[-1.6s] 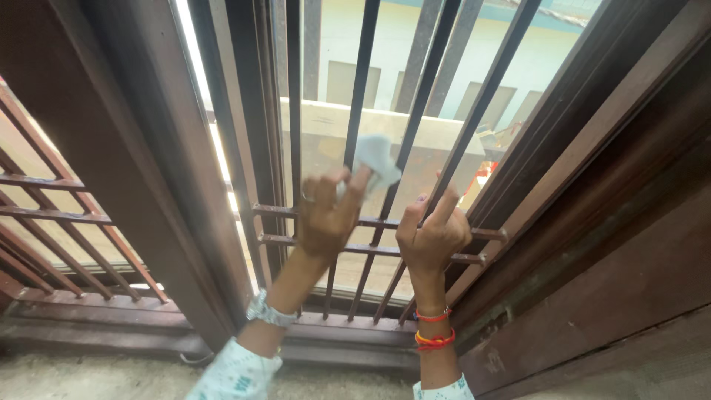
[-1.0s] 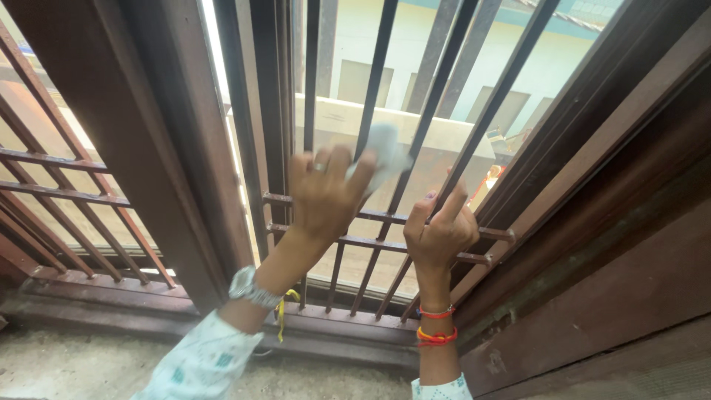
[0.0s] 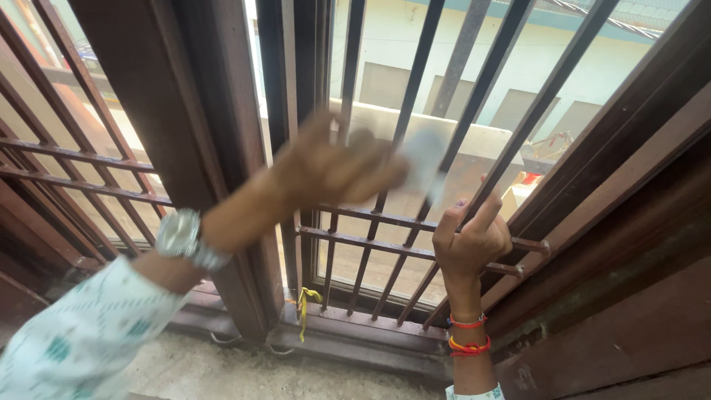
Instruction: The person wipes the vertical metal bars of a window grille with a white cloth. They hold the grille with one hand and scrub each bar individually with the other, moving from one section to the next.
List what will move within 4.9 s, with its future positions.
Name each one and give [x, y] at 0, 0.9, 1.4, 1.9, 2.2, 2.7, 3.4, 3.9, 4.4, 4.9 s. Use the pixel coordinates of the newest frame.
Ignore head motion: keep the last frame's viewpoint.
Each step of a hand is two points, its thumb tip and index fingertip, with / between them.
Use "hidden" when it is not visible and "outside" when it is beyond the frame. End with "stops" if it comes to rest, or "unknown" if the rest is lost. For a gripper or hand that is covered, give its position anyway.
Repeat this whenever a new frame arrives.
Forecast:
white cloth: [422, 163] [423, 97] [394, 202] [439, 84] [389, 211] [554, 75] [454, 223] [554, 71] [461, 225] [595, 119]
left hand: [411, 167]/[384, 155] [387, 96]/[387, 89] [372, 189]/[378, 180] [389, 87]/[390, 71] [365, 202]/[370, 189] [502, 83]/[507, 55] [430, 213]/[438, 197] [413, 176]/[390, 147] [413, 156]/[434, 182] [411, 154]/[428, 179]
right hand: [466, 202]/[488, 175] [471, 204]/[493, 175] [466, 203]/[487, 176] [465, 205]/[489, 177] [466, 208]/[487, 179] [471, 213]/[495, 184] [442, 246]/[483, 224] [581, 94]/[578, 76] [480, 251]/[467, 230] [595, 162]/[591, 120]

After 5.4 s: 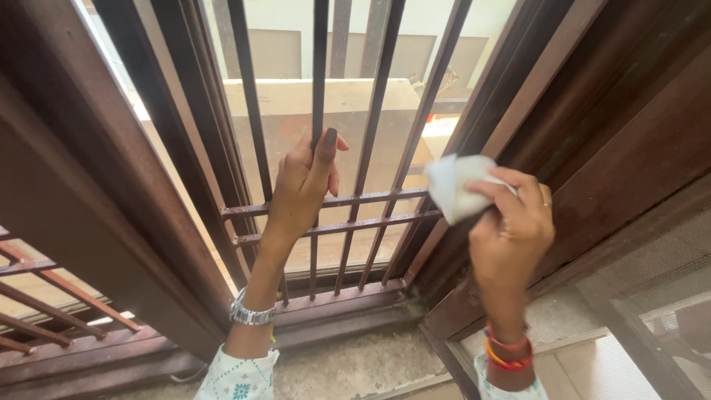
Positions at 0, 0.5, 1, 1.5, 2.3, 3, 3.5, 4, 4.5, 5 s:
white cloth: [459, 186] [436, 177] [353, 215] [336, 234] [300, 210] [433, 217] [283, 241] [416, 236] [367, 144] [299, 232]
left hand: [330, 134]/[345, 151] [328, 140]/[340, 147] [323, 141]/[338, 142] [323, 156]/[309, 135] [259, 149]/[249, 106] [257, 149]/[239, 133] [258, 149]/[253, 131] [259, 148]/[254, 131] [254, 151]/[255, 136] [198, 160]/[241, 117]
right hand: [485, 208]/[468, 183] [447, 210]/[441, 177] [364, 223]/[350, 196] [339, 238]/[330, 215] [229, 236]/[240, 206] [421, 227]/[424, 210] [242, 272]/[242, 247] [406, 234]/[413, 231] [357, 154]/[365, 124] [314, 254]/[287, 214]

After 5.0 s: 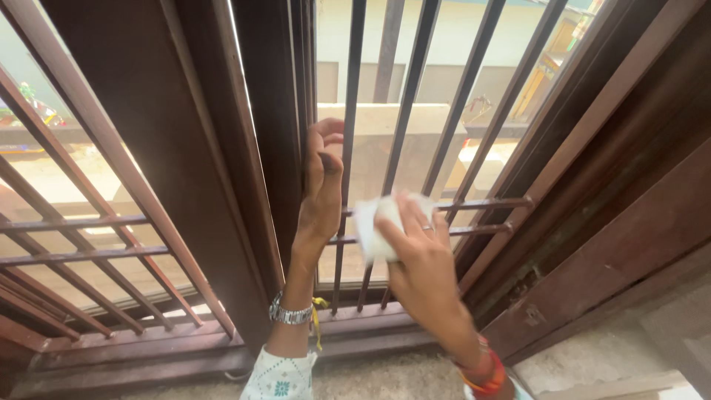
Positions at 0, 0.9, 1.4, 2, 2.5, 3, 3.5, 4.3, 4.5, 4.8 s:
white cloth: [387, 226] [352, 180] [379, 135] [464, 47] [423, 165] [421, 169] [418, 178] [418, 180] [419, 183] [417, 192]
left hand: [329, 155]/[346, 124] [304, 173]/[353, 117] [336, 161]/[364, 138] [345, 161]/[361, 147] [366, 150]/[354, 147] [367, 152]/[356, 144] stops
right hand: [397, 247]/[378, 209] [373, 208]/[354, 169] [385, 163]/[379, 127] [454, 95]/[454, 46] [398, 161]/[415, 162] [398, 167]/[414, 163] [400, 181]/[415, 170] [400, 186]/[414, 169] [402, 190]/[414, 169] [416, 209]/[421, 171]

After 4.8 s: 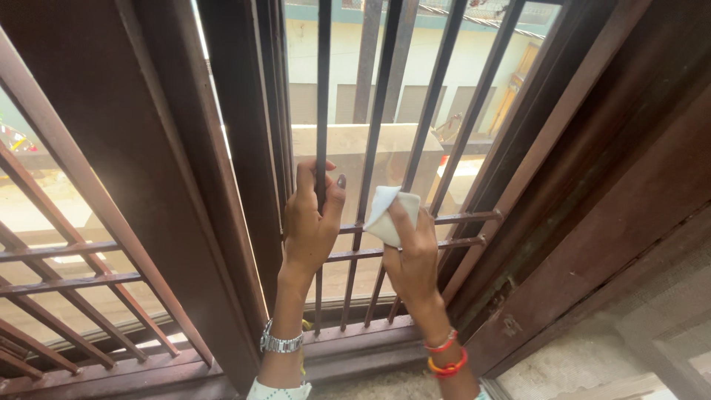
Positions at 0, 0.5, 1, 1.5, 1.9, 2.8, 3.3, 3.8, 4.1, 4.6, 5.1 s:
white cloth: [391, 216] [497, 80] [472, 132] [455, 180] [450, 204] [520, 115] [486, 187] [482, 197] [457, 242] [506, 174] [486, 228]
right hand: [392, 232]/[394, 196] [476, 77]/[511, 66] [453, 120]/[474, 125] [434, 173]/[453, 173] [432, 198]/[450, 198] [505, 97]/[504, 99] [471, 171]/[473, 175] [467, 188]/[478, 180] [460, 252]/[466, 227] [508, 198]/[513, 169] [497, 244]/[500, 217]

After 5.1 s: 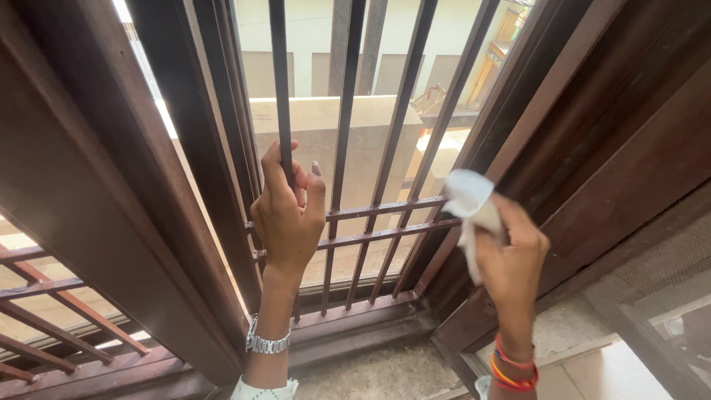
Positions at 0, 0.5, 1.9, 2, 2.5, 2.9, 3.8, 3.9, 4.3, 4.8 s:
white cloth: [471, 206] [436, 198] [304, 234] [301, 245] [439, 208] [364, 226] [373, 208] [366, 173] [321, 168] [283, 77]
left hand: [314, 170]/[292, 142] [322, 173]/[297, 142] [309, 169]/[315, 172] [309, 170]/[315, 173] [321, 175]/[310, 184] [317, 169]/[314, 180] [301, 163]/[307, 176] [294, 163]/[308, 177] [268, 160]/[292, 150] [250, 167]/[273, 140]
right hand: [482, 222]/[485, 193] [450, 224]/[444, 197] [327, 250]/[310, 215] [321, 256]/[302, 221] [447, 212]/[448, 197] [375, 238]/[372, 219] [386, 214]/[361, 190] [404, 186]/[374, 159] [350, 181]/[320, 142] [319, 110]/[276, 63]

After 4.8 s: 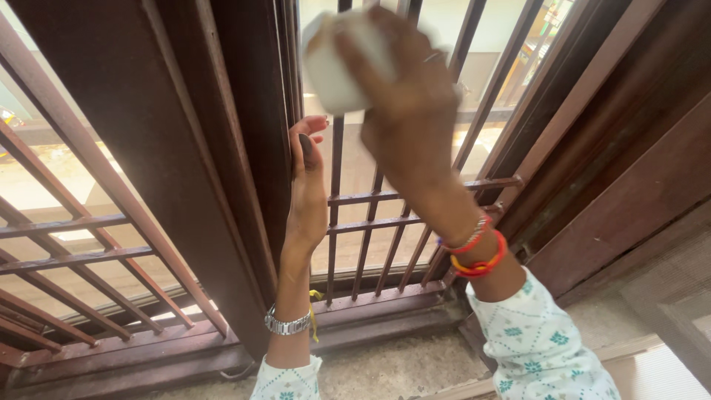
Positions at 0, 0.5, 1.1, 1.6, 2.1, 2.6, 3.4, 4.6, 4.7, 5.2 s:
white cloth: [344, 61] [375, 147] [372, 183] [419, 112] [544, 58] [454, 193] [515, 166] [422, 199] [440, 185] [388, 194]
left hand: [306, 146]/[321, 125] [310, 150]/[342, 132] [340, 143]/[351, 159] [355, 145]/[352, 155] [363, 150]/[354, 157] [365, 153]/[356, 159] [354, 161]/[349, 160] [353, 156]/[347, 160] [352, 156]/[346, 160] [340, 148]/[354, 159]
right hand: [373, 93]/[342, 47] [412, 159]/[370, 135] [396, 205]/[362, 166] [412, 136]/[411, 89] [498, 103]/[511, 49] [465, 209]/[454, 177] [510, 184]/[516, 151] [422, 231]/[408, 197] [430, 217]/[422, 185] [366, 228]/[374, 193]

